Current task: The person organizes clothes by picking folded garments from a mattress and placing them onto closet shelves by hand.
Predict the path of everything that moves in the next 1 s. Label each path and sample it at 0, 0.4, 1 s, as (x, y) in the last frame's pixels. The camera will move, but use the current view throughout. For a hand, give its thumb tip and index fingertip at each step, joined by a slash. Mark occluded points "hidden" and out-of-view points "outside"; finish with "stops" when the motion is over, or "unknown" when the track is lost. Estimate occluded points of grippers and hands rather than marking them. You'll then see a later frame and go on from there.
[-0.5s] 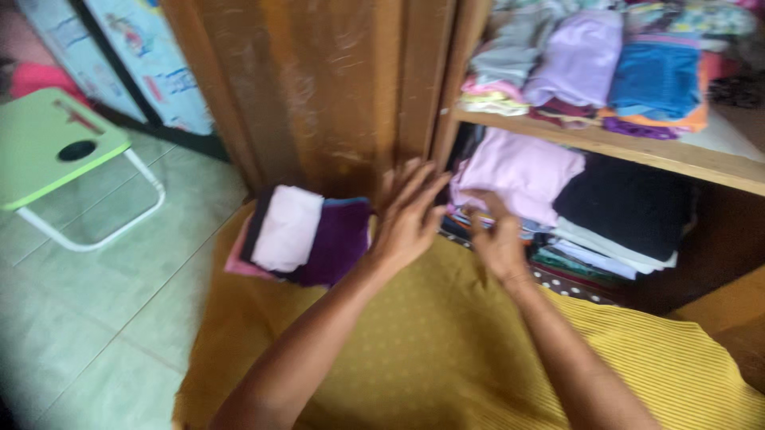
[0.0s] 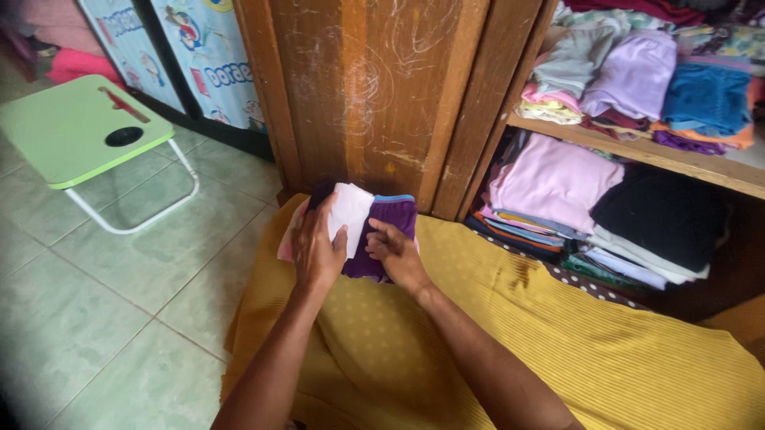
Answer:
small pale pink folded garment: (345, 217) (426, 237) outside
left hand: (343, 232)/(330, 193) (421, 239)/(412, 205) (692, 222)/(712, 169)
right hand: (372, 242)/(370, 222) (436, 238)/(446, 206) outside

